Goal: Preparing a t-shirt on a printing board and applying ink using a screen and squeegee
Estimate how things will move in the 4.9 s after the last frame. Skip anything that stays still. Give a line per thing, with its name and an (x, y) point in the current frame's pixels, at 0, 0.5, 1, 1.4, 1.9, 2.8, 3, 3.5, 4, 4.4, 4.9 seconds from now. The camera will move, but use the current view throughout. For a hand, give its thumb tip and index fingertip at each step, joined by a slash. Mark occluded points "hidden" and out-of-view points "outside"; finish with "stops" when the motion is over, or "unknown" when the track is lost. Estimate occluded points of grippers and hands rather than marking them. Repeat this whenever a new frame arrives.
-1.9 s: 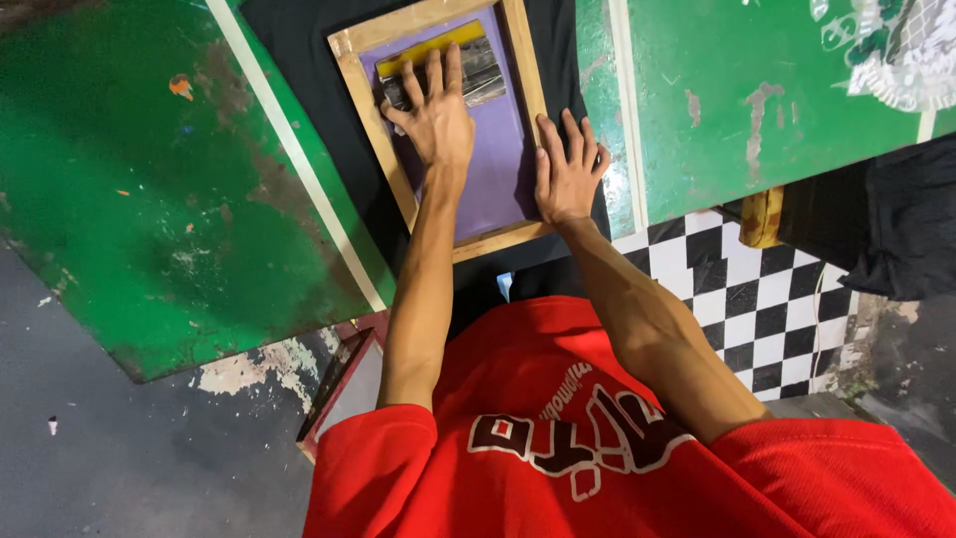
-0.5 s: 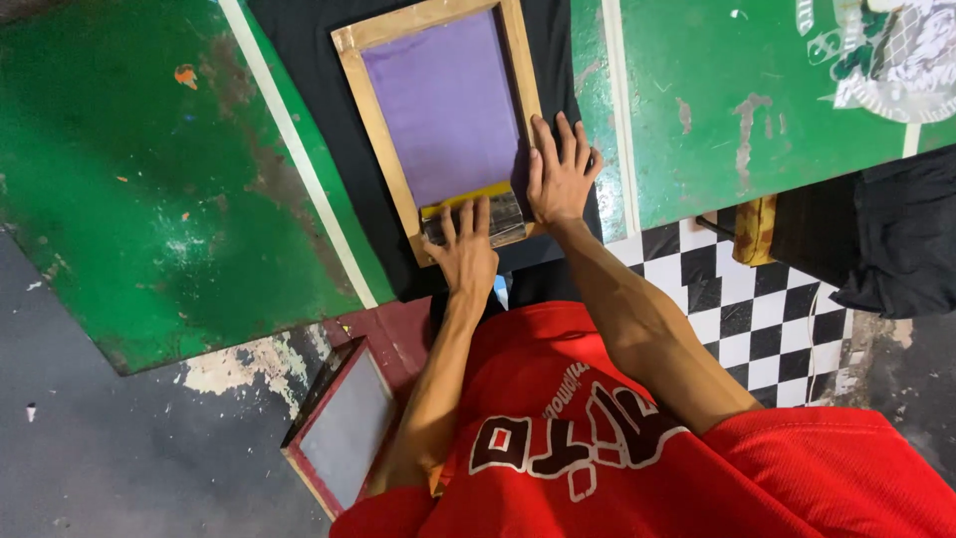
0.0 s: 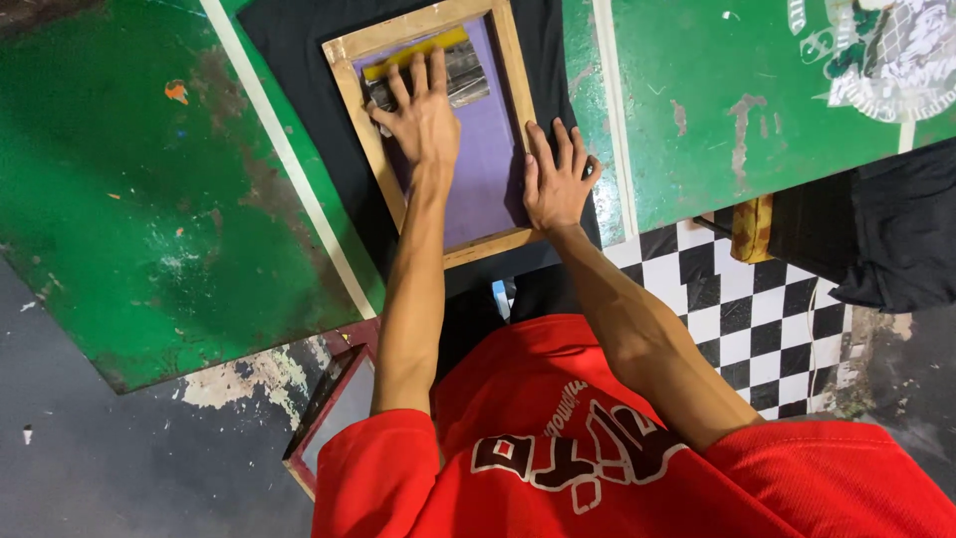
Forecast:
wooden screen frame with purple mesh: (439, 134) (437, 127) (446, 127) (447, 139) (450, 141) (458, 170) (458, 168) (455, 146) (445, 140) (436, 131) (432, 132)
squeegee with yellow blade: (427, 75) (471, 239) (441, 70) (441, 95) (441, 95) (441, 95) (441, 95) (441, 95) (441, 95) (432, 74) (430, 74)
left hand: (435, 111)/(436, 48) (476, 265)/(483, 218) (438, 118)/(451, 50) (477, 252)/(460, 225) (461, 263)/(460, 241) (450, 281)/(447, 250) (450, 281)/(448, 250) (459, 272)/(454, 250) (454, 224)/(446, 200) (436, 132)/(442, 59) (434, 117)/(436, 55)
right hand: (530, 156)/(531, 124) (529, 158)/(528, 124) (532, 158)/(532, 125) (535, 166)/(535, 131) (538, 249)/(537, 221) (545, 261)/(547, 226) (543, 261)/(547, 226) (534, 260)/(538, 234) (519, 200)/(539, 161) (530, 150)/(529, 123) (527, 150)/(527, 123)

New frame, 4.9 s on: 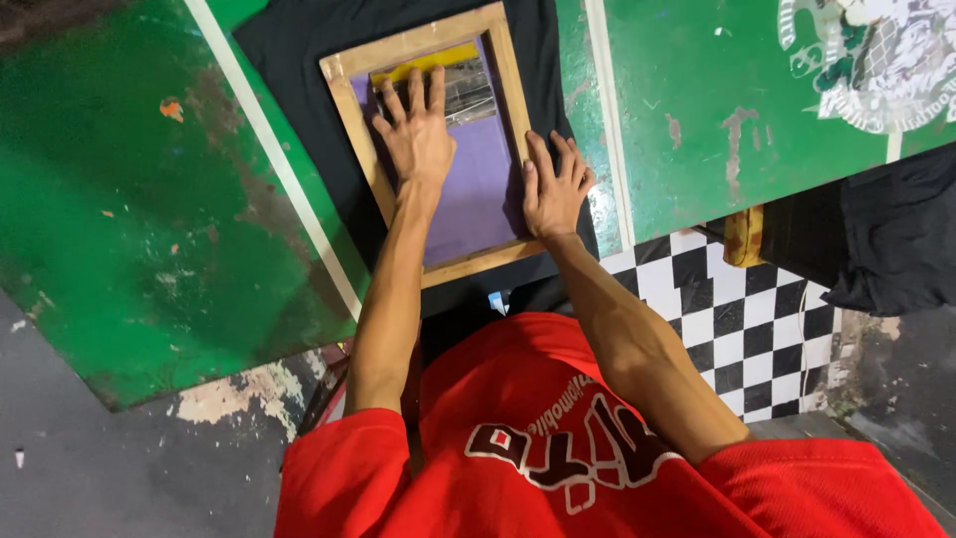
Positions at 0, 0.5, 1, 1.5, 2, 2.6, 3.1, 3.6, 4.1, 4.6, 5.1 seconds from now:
squeegee with yellow blade: (433, 90) (474, 233) (440, 90) (474, 241) (432, 91) (466, 218) (435, 92) (472, 233) (441, 100) (475, 254) (440, 95)
left hand: (435, 130)/(437, 69) (470, 264)/(478, 212) (430, 127)/(443, 70) (471, 269)/(479, 218) (430, 133)/(436, 70) (469, 254)/(470, 193) (429, 130)/(441, 69) (482, 264)/(477, 213) (433, 136)/(443, 80) (466, 283)/(478, 232) (422, 144)/(444, 69)

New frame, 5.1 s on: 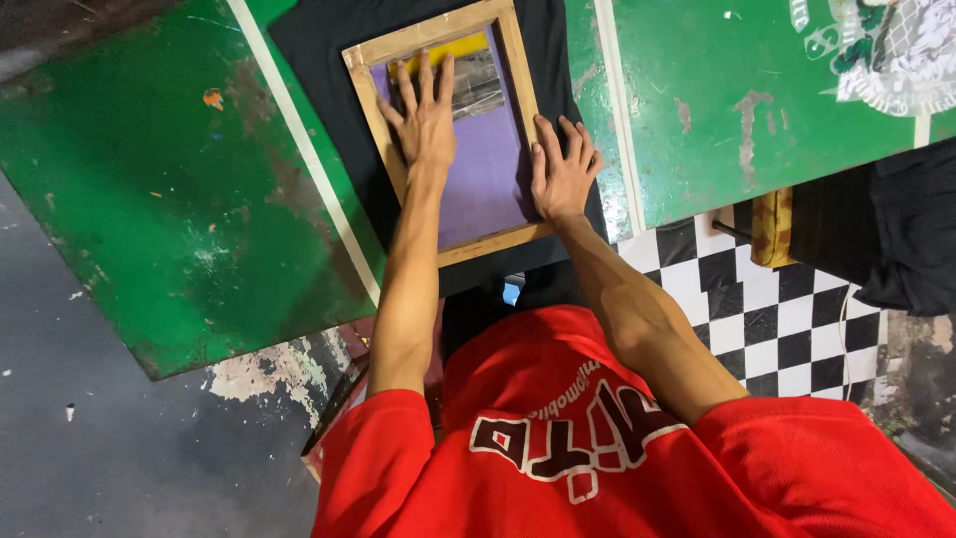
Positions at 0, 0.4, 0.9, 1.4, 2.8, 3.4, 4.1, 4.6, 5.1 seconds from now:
wooden screen frame with purple mesh: (451, 131) (451, 132) (456, 130) (459, 138) (452, 129) (463, 139) (638, 144) (698, 86) (733, 75)
squeegee with yellow blade: (445, 79) (744, 14) stops
left hand: (429, 129)/(449, 55) (475, 236)/(460, 206) (472, 263)/(465, 243) (462, 267)/(453, 241) (474, 254)/(462, 236) (407, 180)/(390, 171) (601, 184)/(579, 177) (671, 121)/(649, 117) (752, 109)/(689, 101)
right hand: (539, 147)/(538, 120) (523, 177)/(535, 138) (542, 238)/(541, 220) (543, 257)/(546, 226) (533, 246)/(538, 217) (525, 169)/(543, 138) (748, 157)/(763, 140) (815, 97)/(831, 84) (850, 77)/(867, 53)

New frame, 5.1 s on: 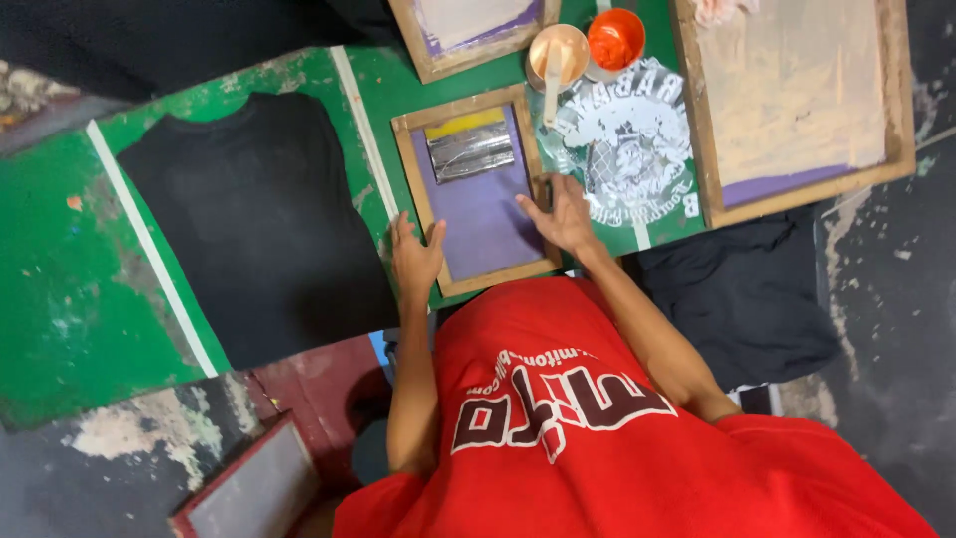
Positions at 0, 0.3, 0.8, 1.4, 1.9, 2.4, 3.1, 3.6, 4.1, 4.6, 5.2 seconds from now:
wooden screen frame with purple mesh: (476, 190) (496, 193) stops
black t-shirt: (261, 227) (261, 227) (261, 227) (274, 237) (432, 328) (756, 357) (794, 311) (777, 311) (760, 321) (747, 386) (682, 388)
pile of black t-shirts: (738, 302) (738, 302) (738, 302) (738, 302) (738, 302) (738, 302) (738, 302) (732, 313) (716, 319) (707, 369) (653, 358)
left hand: (440, 223)/(405, 214) (378, 254)/(344, 249) (237, 286)/(220, 282) (236, 287)/(235, 286) (385, 333)/(396, 309) (644, 324)/(653, 311) (786, 255)/(789, 241) (707, 286)/(702, 291) (702, 283)/(700, 287) (697, 320)/(677, 318) (556, 312)/(541, 315)
right hand: (520, 201)/(542, 183) (441, 227)/(458, 209) (321, 248)/(362, 229) (337, 267)/(339, 266) (476, 325)/(485, 299) (749, 437)/(780, 424) (838, 334)/(854, 344) (786, 244)/(832, 235) (782, 293)/(796, 283) (719, 406)/(747, 365) (684, 508)/(637, 480)

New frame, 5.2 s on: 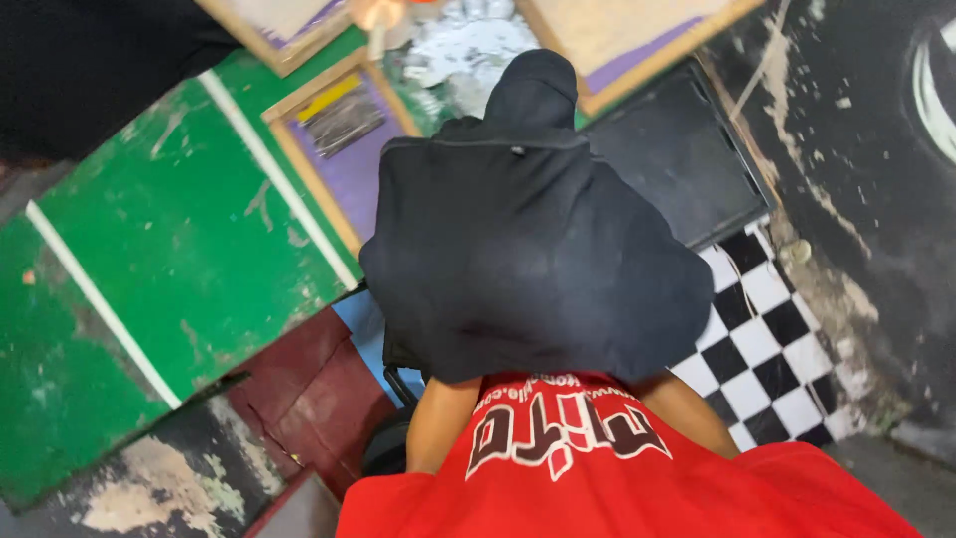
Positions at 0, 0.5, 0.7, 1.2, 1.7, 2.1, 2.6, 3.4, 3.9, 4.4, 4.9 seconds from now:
black t-shirt: (530, 247) (318, 318) (233, 358) (93, 356) outside outside outside outside (29, 329) (93, 310) (29, 322)
pile of black t-shirts: (530, 247) (352, 305) (275, 343) (159, 341) outside stops
left hand: (435, 238)/(428, 249) (220, 350)/(225, 362) (150, 399)/(160, 409) outside (49, 459)/(60, 432) (60, 416)/(50, 418) outside outside (117, 314)/(100, 299) (197, 303)/(192, 297) (163, 301)/(173, 292)
right hand: (437, 291)/(401, 287) (248, 325)/(242, 330) (254, 305)/(253, 313) (139, 306)/(167, 276) outside/(35, 348) (69, 402)/(103, 389) (64, 400)/(74, 382) (120, 281)/(128, 269) (157, 291)/(162, 291) (177, 316)/(209, 293) (118, 325)/(174, 305)

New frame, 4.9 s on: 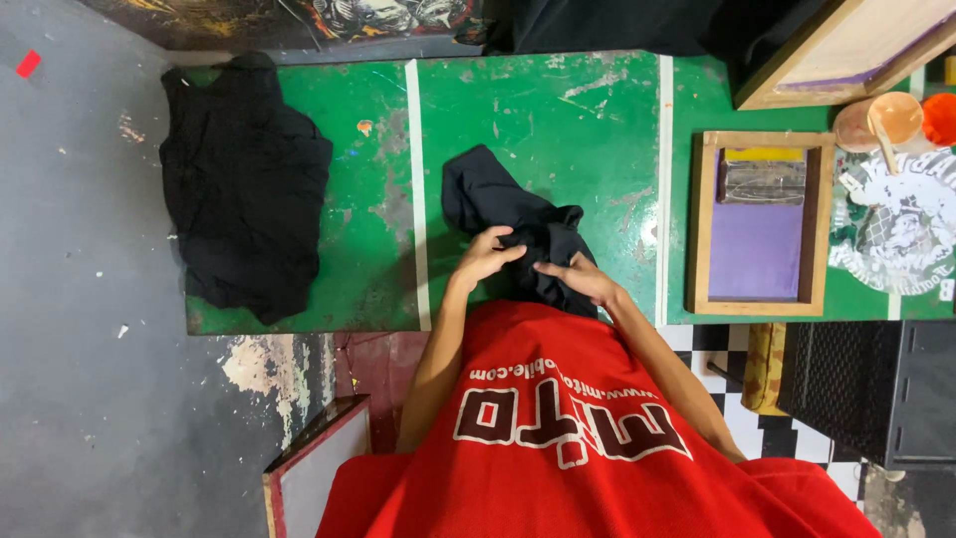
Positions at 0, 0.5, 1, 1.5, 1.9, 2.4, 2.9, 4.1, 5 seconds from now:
black t-shirt: (520, 232) (515, 198) (519, 202) (588, 210) (611, 199) (630, 202) (581, 198) (564, 187) (574, 176)
left hand: (522, 242)/(508, 228) (414, 208)/(399, 200) (474, 225)/(453, 223) (513, 246)/(524, 243) (532, 192)/(538, 177) (535, 240)/(543, 234) (528, 243)/(534, 209) (483, 176)/(486, 186) (498, 193)/(488, 186)
right hand: (516, 256)/(535, 254) (620, 186)/(607, 201) (617, 241)/(637, 248) (527, 244)/(525, 226) (551, 215)/(552, 207) (541, 263)/(546, 259) (524, 236)/(530, 242) (533, 230)/(529, 226) (542, 213)/(541, 210)

